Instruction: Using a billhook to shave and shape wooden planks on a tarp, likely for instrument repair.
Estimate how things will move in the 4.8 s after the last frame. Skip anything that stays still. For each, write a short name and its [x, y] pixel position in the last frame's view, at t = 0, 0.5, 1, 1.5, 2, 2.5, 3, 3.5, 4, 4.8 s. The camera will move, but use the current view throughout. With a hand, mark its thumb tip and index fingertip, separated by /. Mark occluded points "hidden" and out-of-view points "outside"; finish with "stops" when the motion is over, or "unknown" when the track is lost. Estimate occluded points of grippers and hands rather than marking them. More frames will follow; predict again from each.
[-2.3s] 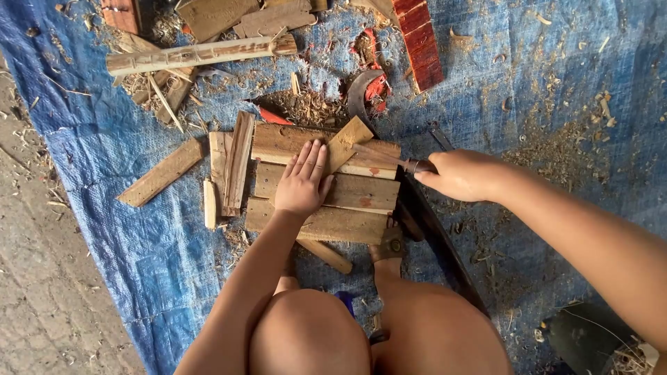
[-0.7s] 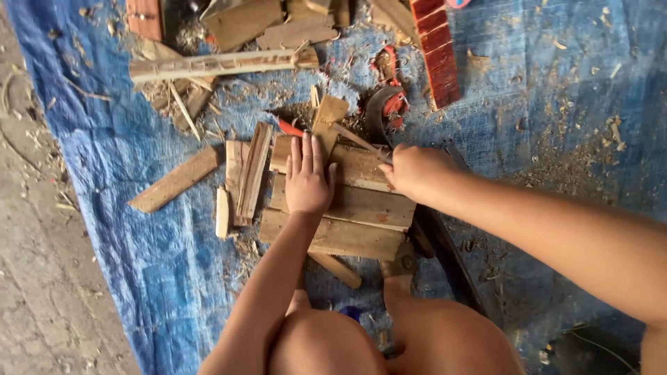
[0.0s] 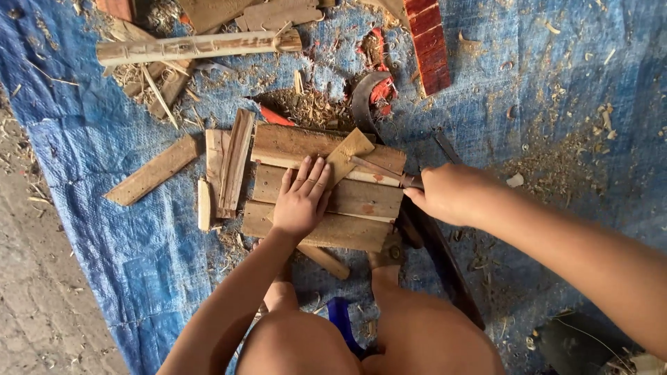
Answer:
chisel with dark brown wooden handle: [410, 181] [424, 182] [402, 176] [404, 190] [402, 189] [403, 180] [401, 189] [394, 199] [404, 177] [402, 175]
right hand: [414, 192]/[441, 197] [417, 173]/[443, 192] [403, 181]/[429, 184] [390, 185]/[420, 210] [388, 188]/[417, 208] [404, 191]/[429, 193] [386, 186]/[415, 205] [374, 187]/[395, 224] [410, 183]/[428, 177] [413, 182]/[430, 174]

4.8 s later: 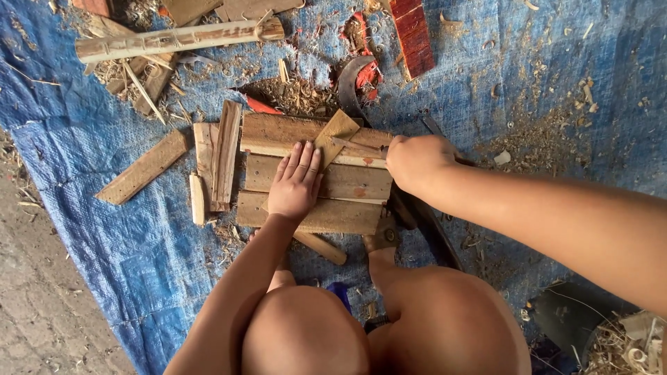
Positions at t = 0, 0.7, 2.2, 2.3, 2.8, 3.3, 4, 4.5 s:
chisel with dark brown wooden handle: [388, 152] [380, 142] [381, 165] [373, 157] [378, 161] [375, 145] [401, 67] [391, 164]
right hand: [399, 158]/[415, 150] [388, 150]/[414, 149] [362, 154]/[389, 180] [369, 161]/[396, 177] [361, 150]/[387, 181] [368, 157]/[402, 161] [391, 8]/[384, 67] [389, 170]/[393, 184]

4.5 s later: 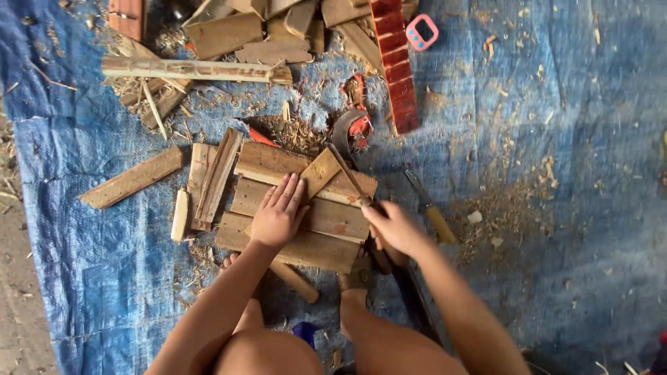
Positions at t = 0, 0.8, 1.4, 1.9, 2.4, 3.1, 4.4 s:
chisel with dark brown wooden handle: [368, 204] [380, 211] [367, 223] [370, 225] [378, 184] [363, 182] [345, 185]
small thin light wooden plank: [313, 178] [315, 168] [313, 177] [315, 177] [310, 171] [308, 170] [302, 165]
left hand: [310, 204]/[304, 179] [307, 191]/[303, 180] [313, 210]/[305, 189] [316, 214]/[319, 189] [319, 213]/[315, 184] [322, 213]/[313, 182] [322, 209]/[307, 178]
right hand: [365, 210]/[369, 224] [372, 220]/[371, 239] [363, 231]/[367, 244] [366, 232]/[381, 230] [382, 196]/[395, 187] [360, 183]/[377, 193] [330, 192]/[357, 207]

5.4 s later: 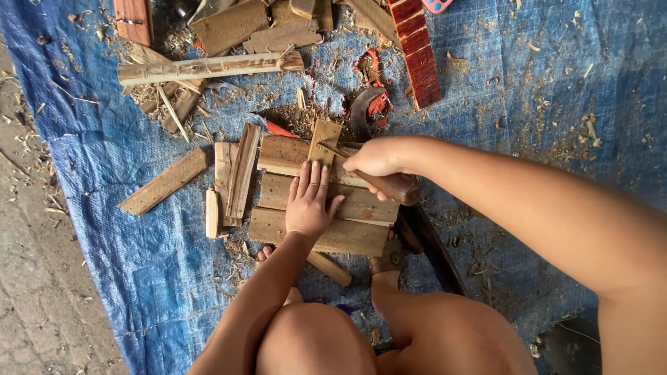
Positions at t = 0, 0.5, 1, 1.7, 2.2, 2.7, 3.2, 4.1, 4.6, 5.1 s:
chisel with dark brown wooden handle: [365, 170] [385, 192] [416, 184] [418, 171] [404, 175] [393, 172] [394, 184] [400, 177] [395, 182] [394, 167]
small thin light wooden plank: [320, 153] [333, 155] [345, 158] [345, 158] [345, 159] [345, 158] [341, 156] stops
left hand: [344, 197]/[325, 165] [342, 195]/[338, 167] [350, 209]/[347, 172] [354, 210]/[348, 171] [353, 211]/[347, 172] [348, 208]/[347, 172] [344, 204]/[344, 168] [350, 206]/[345, 168] stops
right hand: [346, 166]/[368, 184] [382, 197]/[393, 200] [416, 191]/[426, 188] [397, 163]/[416, 183] [392, 180]/[415, 182] [408, 186]/[420, 191] [372, 174]/[389, 198] [388, 179]/[410, 181] [372, 167]/[391, 196] [389, 171]/[411, 178]

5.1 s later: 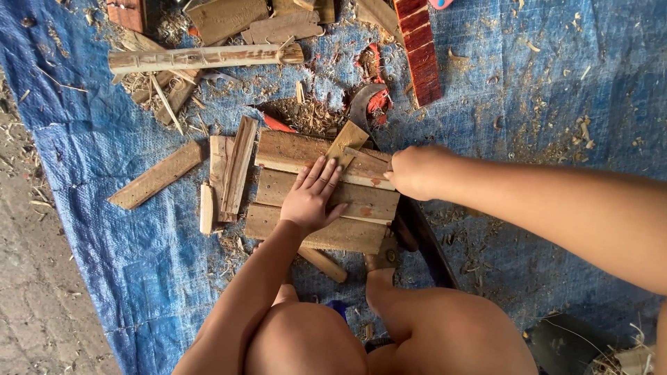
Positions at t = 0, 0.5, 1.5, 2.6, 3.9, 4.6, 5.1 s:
chisel with dark brown wooden handle: [394, 168] [387, 170] [392, 165] [385, 199] [413, 175] [412, 194] [409, 148]
right hand: [389, 172]/[411, 179] [376, 175]/[403, 189] [404, 174]/[411, 167] [381, 179]/[374, 206] [408, 186]/[421, 174] [408, 203]/[421, 198] [408, 154]/[430, 154]

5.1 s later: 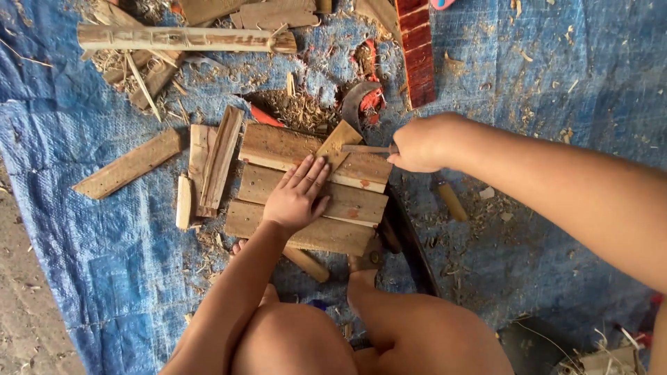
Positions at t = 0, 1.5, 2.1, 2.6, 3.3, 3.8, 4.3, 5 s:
chisel with dark brown wooden handle: [396, 150] [370, 162] [391, 190] [379, 185] [382, 185] [379, 193] [375, 199] [376, 198]
small thin light wooden plank: [330, 152] [308, 134] [323, 167] stops
left hand: [327, 197]/[328, 165] [312, 178]/[312, 150] [320, 206]/[326, 184] [327, 212]/[326, 184] stops
right hand: [395, 156]/[417, 157] [362, 162]/[381, 158] [381, 192]/[403, 198] [394, 195]/[404, 196] [378, 187]/[399, 193] [364, 197]/[392, 204] [353, 198]/[377, 220] [365, 196]/[389, 214]

